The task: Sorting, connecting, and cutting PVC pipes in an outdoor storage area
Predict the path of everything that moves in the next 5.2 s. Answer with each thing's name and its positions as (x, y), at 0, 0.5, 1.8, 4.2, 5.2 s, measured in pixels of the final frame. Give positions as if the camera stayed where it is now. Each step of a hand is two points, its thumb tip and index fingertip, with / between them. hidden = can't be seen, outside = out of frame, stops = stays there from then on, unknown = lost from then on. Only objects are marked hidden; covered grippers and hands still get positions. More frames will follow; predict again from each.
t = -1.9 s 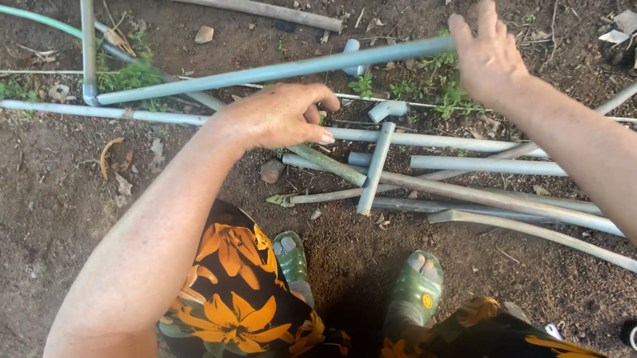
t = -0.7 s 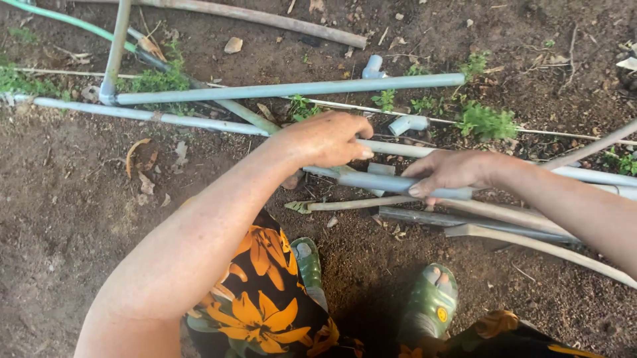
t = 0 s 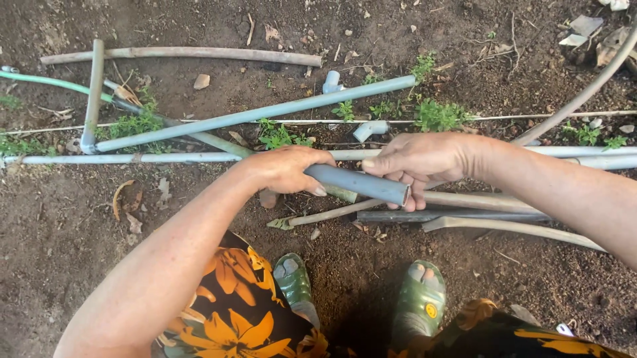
short grey PVC pipe: (350, 182) (355, 175) (296, 158) (252, 161) (282, 139)
left hand: (323, 194)/(334, 165) (323, 189)/(328, 165) (265, 181)/(269, 150) (248, 177)/(243, 163) (313, 168)/(304, 155)
right hand: (367, 162)/(374, 193) (368, 172)/(370, 184) (409, 215)/(404, 215) (599, 354)/(581, 343) outside

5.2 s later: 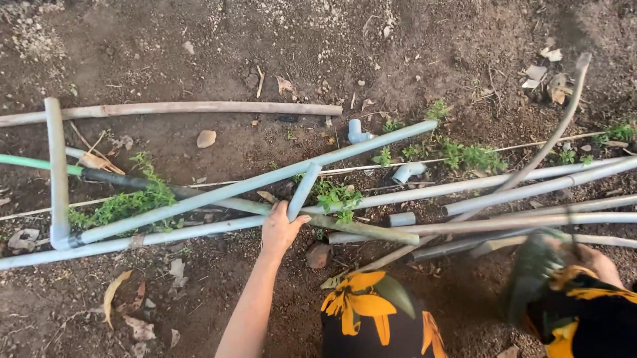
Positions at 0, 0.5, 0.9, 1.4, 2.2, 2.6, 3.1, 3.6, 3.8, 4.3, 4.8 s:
short grey PVC pipe: (302, 194) (304, 184) (304, 181) (305, 179) (318, 153) (168, 153) (151, 251) (209, 202) (284, 145) (171, 74) outside
hacksaw blade: hidden hidden hidden hidden hidden outside outside (468, 250) (434, 224) (422, 207) (396, 166)
left hand: (308, 219)/(290, 208) (313, 208)/(293, 198) (313, 205)/(292, 199) (317, 203)/(295, 194) (330, 184)/(306, 170) (200, 163)/(191, 163) (181, 256)/(169, 248) (243, 218)/(219, 209) (311, 185)/(269, 153) (193, 119)/(159, 103) (21, 24)/(2, 19)
right hand: (560, 279)/(557, 250) (522, 250)/(524, 244) (491, 195)/(490, 197) (516, 174)/(518, 175) (504, 169)/(508, 167) outside outside (459, 208)/(455, 205) (432, 197)/(431, 191) (414, 180)/(411, 176) (384, 154)/(382, 147)

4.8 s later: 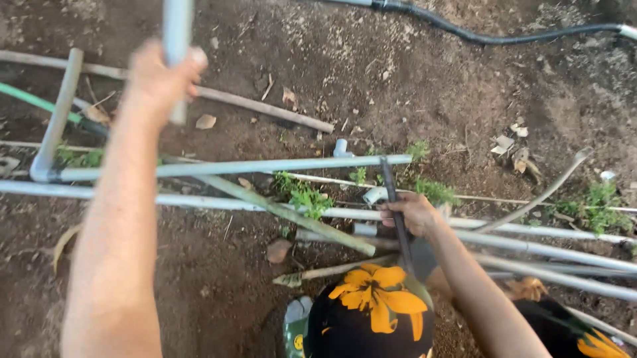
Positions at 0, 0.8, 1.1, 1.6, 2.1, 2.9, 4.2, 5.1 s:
short grey PVC pipe: (177, 50) (354, 3) (428, 126) (381, 166) (372, 185) (370, 179) (428, 177) (399, 128)
hacksaw blade: (396, 214) (421, 268) (418, 277) (400, 278) (399, 294) (417, 278) (431, 271) (420, 215)
left hand: (195, 62)/(183, 57) (340, 47)/outside (405, 138)/(409, 118) (367, 181)/(363, 160) (364, 194)/(361, 183) (359, 182)/(360, 176) (449, 206)/(429, 192) (417, 152)/(403, 146)
right hand: (389, 202)/(388, 198) (436, 241)/(424, 230) (430, 254)/(422, 246) (406, 249)/(401, 246) (406, 263)/(396, 257) (422, 264)/(414, 237) (431, 268)/(430, 251) (421, 276)/(409, 267)

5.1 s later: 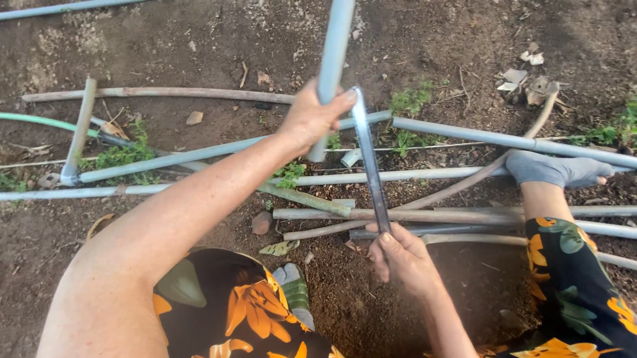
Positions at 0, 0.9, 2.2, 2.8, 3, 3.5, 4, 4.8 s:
short grey PVC pipe: (330, 75) (333, 129) (328, 159) (331, 163) (337, 173) (305, 74) (319, 174) (328, 182)
hacksaw blade: (371, 169) (349, 179) (396, 185) (397, 198) (395, 208) (386, 197) (360, 198) (339, 199)
left hand: (354, 98)/(344, 94) (326, 140)/(318, 139) (315, 162)/(320, 155) (319, 167)/(322, 164) (332, 170)/(328, 173) (301, 91)/(299, 71) (318, 182)/(319, 167) (331, 190)/(323, 177)
right hand: (382, 236)/(368, 227) (366, 232)/(368, 205) (402, 235)/(402, 212) (403, 244)/(402, 224) (398, 250)/(396, 228) (392, 237)/(392, 216) (368, 239)/(369, 226) (347, 231)/(347, 220)

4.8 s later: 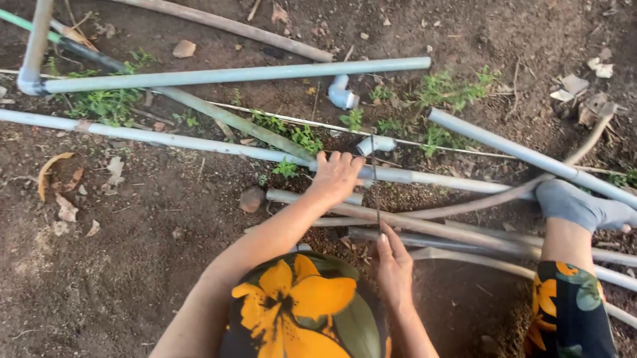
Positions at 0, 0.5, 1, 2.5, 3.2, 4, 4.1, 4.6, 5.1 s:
short grey PVC pipe: (362, 172) (364, 172) (364, 168) (369, 161) (371, 162) (370, 162) (369, 160) (373, 160) (369, 157)
left hand: (365, 182)/(357, 164) (363, 179)/(351, 168) (364, 177)/(359, 161) (358, 167)/(356, 162) (360, 178)/(360, 161) (354, 171)/(357, 163) (353, 173)/(360, 161) (364, 169)/(362, 161) (349, 164)/(353, 155)

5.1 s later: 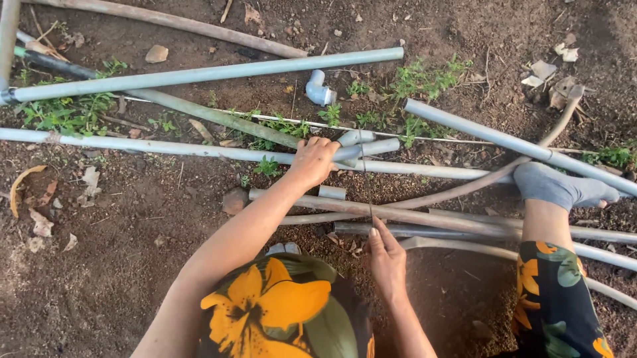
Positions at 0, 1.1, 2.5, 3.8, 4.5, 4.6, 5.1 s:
left hand: (331, 161)/(335, 152) (319, 153)/(323, 140) (342, 164)/(338, 152) stops
right hand: (373, 233)/(375, 217) (373, 230)/(370, 218) (371, 234)/(370, 222) (368, 224)/(366, 210) (365, 229)/(368, 217) (360, 222)/(363, 207) (363, 219)/(366, 205)

